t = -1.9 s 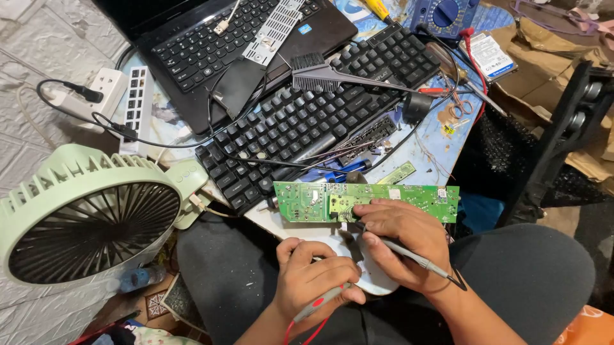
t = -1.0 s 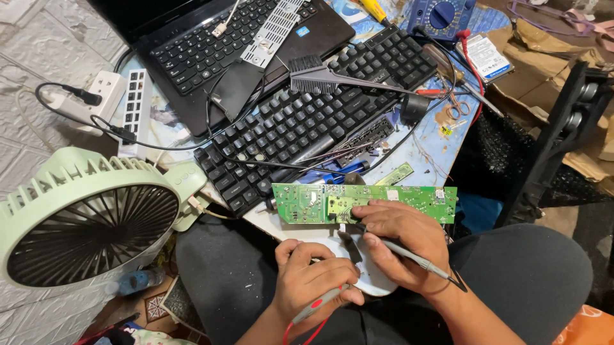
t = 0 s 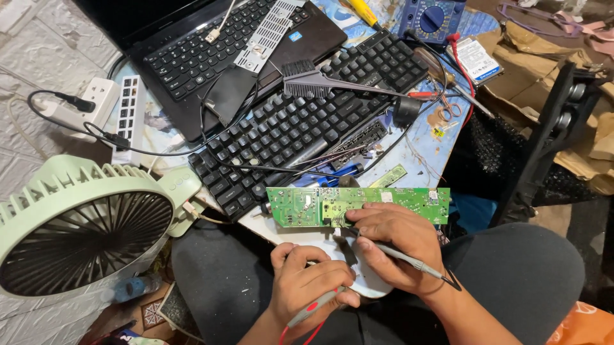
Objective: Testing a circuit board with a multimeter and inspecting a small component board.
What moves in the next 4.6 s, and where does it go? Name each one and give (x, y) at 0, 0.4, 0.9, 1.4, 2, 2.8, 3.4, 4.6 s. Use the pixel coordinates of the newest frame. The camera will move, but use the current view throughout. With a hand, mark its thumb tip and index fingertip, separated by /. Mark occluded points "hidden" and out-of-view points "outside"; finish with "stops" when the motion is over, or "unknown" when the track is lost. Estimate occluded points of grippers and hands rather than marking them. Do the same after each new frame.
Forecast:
grey multimeter probe with black lead: (404, 258) (404, 257) (404, 257) (403, 257) (403, 256) (403, 243) (402, 240) (396, 265)

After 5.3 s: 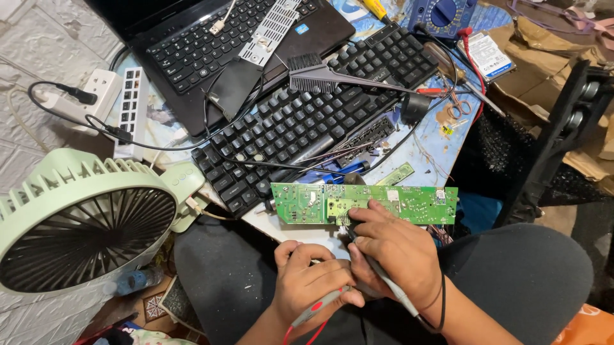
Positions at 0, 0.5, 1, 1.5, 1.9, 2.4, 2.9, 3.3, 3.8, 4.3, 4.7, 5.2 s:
left hand: (360, 288)/(352, 282) (359, 289)/(352, 282) (359, 291)/(352, 282) (356, 289)/(352, 280) (355, 281)/(350, 283) (360, 289)/(349, 284) (359, 284)/(350, 284) (360, 290)/(350, 282) (356, 280)/(349, 286) stops

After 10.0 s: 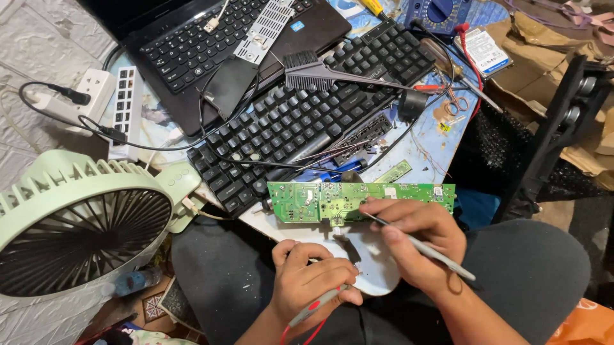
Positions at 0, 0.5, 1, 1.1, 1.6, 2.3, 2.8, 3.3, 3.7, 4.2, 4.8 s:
grey multimeter probe with black lead: (425, 249) (424, 308) (419, 299) (420, 300) (422, 301) (422, 300) (438, 287) (398, 268) (395, 267) (390, 267) (388, 268)
left hand: (359, 280)/(350, 284) (360, 289)/(351, 283) (357, 293)/(353, 282) (358, 293)/(349, 283) (361, 291)/(351, 285) (360, 294)/(352, 284) (360, 293)/(350, 284) (356, 293)/(348, 284) (357, 289)/(349, 283) (358, 288)/(349, 286) (357, 293)/(347, 284)
right hand: (388, 229)/(396, 228) (383, 300)/(376, 292) (379, 284)/(375, 289) (379, 284)/(374, 287) (379, 281)/(375, 284) (380, 282)/(374, 285) (402, 266)/(394, 246) (354, 243)/(348, 241) (351, 243)/(345, 241) (349, 244)/(342, 238) (349, 245)/(348, 240)

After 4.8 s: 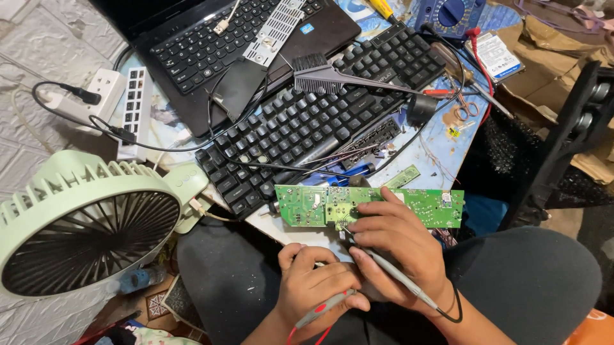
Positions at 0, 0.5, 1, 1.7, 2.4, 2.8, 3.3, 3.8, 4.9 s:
grey multimeter probe with black lead: (397, 275) (397, 273) (399, 272) (398, 272) (400, 272) (401, 271) (403, 273) (401, 273) (451, 277)
right hand: (358, 251)/(357, 245) (356, 248)/(354, 243) (358, 248)/(355, 244) (356, 250)/(354, 244) (358, 248)/(354, 242) (360, 248)/(356, 244) (361, 249)/(357, 247) (358, 249)/(354, 245) (419, 258)/(415, 239)

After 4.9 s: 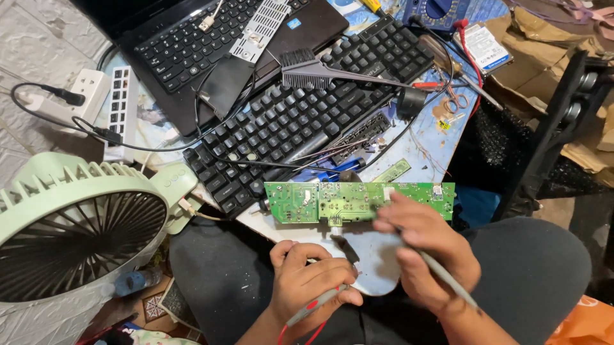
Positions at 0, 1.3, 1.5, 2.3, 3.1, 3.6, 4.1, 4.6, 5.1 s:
grey multimeter probe with black lead: (438, 269) (418, 302) (418, 301) (419, 301) (423, 300) (410, 274) (393, 264) stops
right hand: (407, 251)/(402, 233) (386, 285)/(374, 284) (386, 285)/(375, 283) (385, 285)/(374, 282) (387, 284)/(372, 280) (362, 254)/(354, 236) (349, 245)/(347, 242) stops

